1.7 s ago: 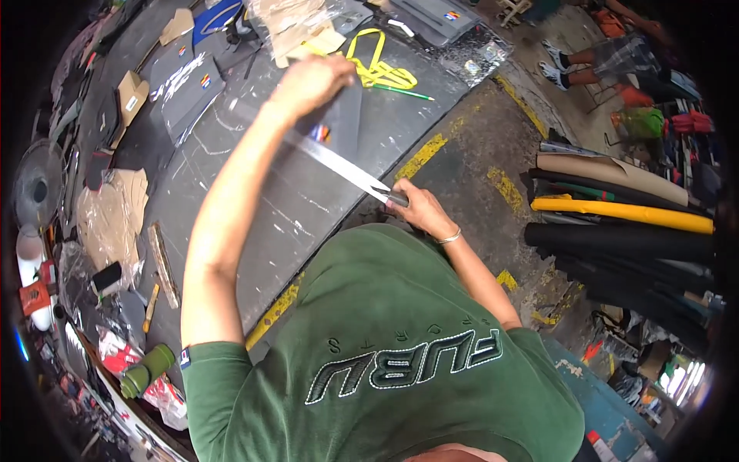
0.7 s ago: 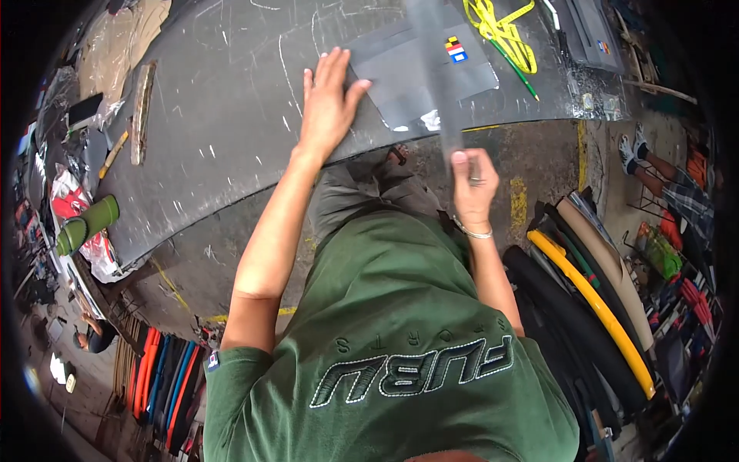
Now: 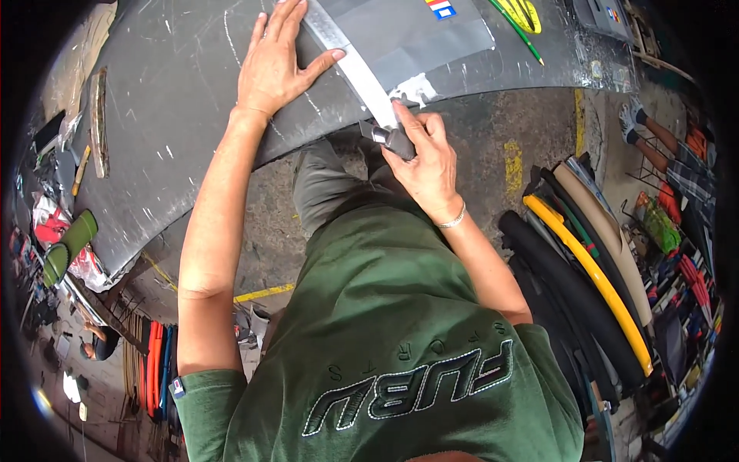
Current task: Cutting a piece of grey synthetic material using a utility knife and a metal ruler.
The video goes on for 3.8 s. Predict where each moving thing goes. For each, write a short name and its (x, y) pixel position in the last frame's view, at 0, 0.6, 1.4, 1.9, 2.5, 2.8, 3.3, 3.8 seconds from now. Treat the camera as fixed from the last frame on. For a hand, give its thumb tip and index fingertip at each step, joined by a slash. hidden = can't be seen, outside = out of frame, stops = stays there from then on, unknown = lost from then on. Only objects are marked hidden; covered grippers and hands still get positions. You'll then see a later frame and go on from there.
long metal ruler: (352, 64) (353, 62) (344, 51) stops
utility knife: (389, 137) (393, 139) (399, 147) (401, 154) (402, 153) (404, 150) stops

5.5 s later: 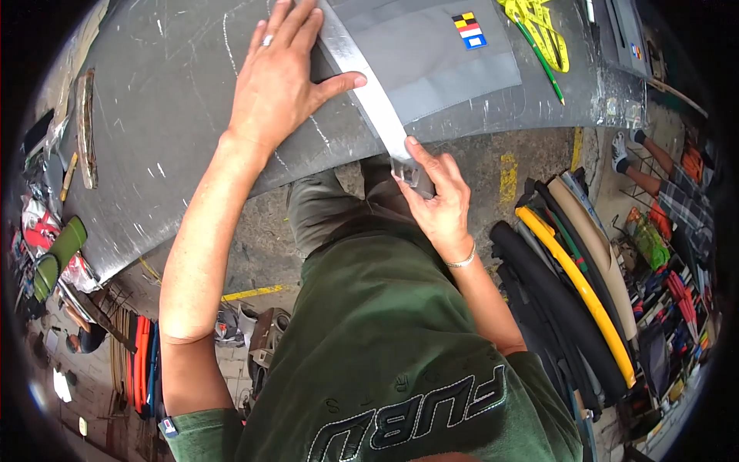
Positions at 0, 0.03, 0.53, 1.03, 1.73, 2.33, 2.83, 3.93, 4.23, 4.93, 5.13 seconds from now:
long metal ruler: (364, 75) (363, 75) (362, 90) (351, 80) (350, 81) (351, 86) (355, 87) (356, 86) (357, 86) (349, 89) (345, 86)
utility knife: (413, 177) (416, 175) (389, 70) (366, 47) (358, 43) (358, 45) (361, 44) outside (324, 1) (322, 9) (319, 8)
left hand: (359, 78)/(313, 11) (358, 79)/(313, 12) (363, 73)/(333, 20) (364, 79)/(334, 27) (366, 78)/(335, 26) (363, 77)/(332, 24) (360, 79)/(334, 27) (361, 78)/(331, 24) (363, 79)/(333, 24) (360, 77)/(325, 23) (369, 73)/(331, 19)
right hand: (408, 181)/(415, 139) (410, 180)/(418, 139) (409, 95)/(408, 49) (390, 68)/(376, 33) (385, 70)/(372, 30) (388, 68)/(366, 30) (385, 57)/(373, 17) unknown

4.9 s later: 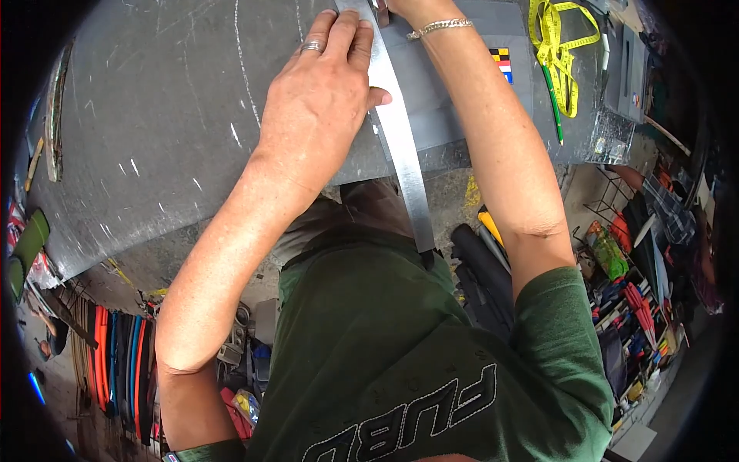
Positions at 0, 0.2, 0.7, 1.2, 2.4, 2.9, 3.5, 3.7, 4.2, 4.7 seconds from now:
grey synthetic panel with flag patch: (430, 83) (430, 83) (430, 83) (430, 83) (443, 71) (253, 63) (245, 89) (253, 92) (273, 67) (301, 53)
long metal ruler: (393, 113) (392, 111) (389, 112) (397, 118) outside outside (492, 13) stops
utility knife: (381, 12) (381, 11) (375, 13) hidden (540, 88) (495, 35) (489, 61) stops
thin grey offcut strip: hidden hidden hidden hidden hidden hidden hidden hidden (557, 148) (442, 192)
left hand: (385, 91)/(364, 24) (398, 90)/(375, 22) (396, 91)/(372, 22) (404, 87)/(390, 18) (371, 39)/(354, 5) (183, 26)/(213, 3) (205, 17)/outside (216, 17)/outside (225, 9)/outside (279, 80)/(238, 27)
right hand: outside outside outside outside (522, 103)/(547, 106) (479, 42)/(520, 37) (266, 23)/outside (281, 30)/(290, 12) (591, 136)/(587, 133) (463, 169)/(459, 164)

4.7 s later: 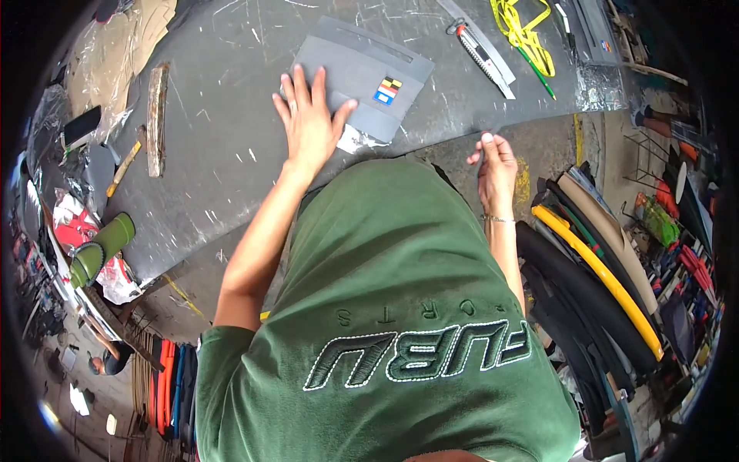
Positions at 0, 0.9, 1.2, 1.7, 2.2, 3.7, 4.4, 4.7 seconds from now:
grey synthetic panel with flag patch: (364, 77) (337, 77) (337, 77) (337, 77) (337, 84) hidden (327, 3) (341, 81)
utility knife: (482, 58) (469, 27) (465, 42) (443, 77) (456, 69) hidden (522, 34) (481, 101)
left hand: (354, 96)/(318, 64) (290, 111)/(260, 91) (307, 110)/(256, 88) (305, 113)/(256, 86) (291, 103)/(278, 92) unknown
right hand: (489, 135)/(486, 133) (445, 25)/(467, 12) (471, 56)/(483, 43) (452, 77)/(460, 72) (466, 87)/(473, 66) unknown

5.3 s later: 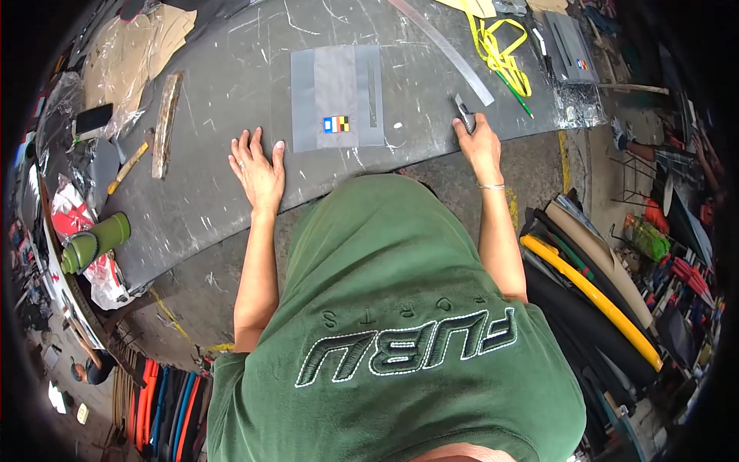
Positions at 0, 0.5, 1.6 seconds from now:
utility knife: (464, 113) (465, 113) (452, 98)
left hand: (285, 144)/(260, 129) (295, 153)/(264, 130) (270, 154)/(252, 140)
right hand: (458, 120)/(476, 124) (458, 121)/(477, 125) (487, 28)/(487, 22)

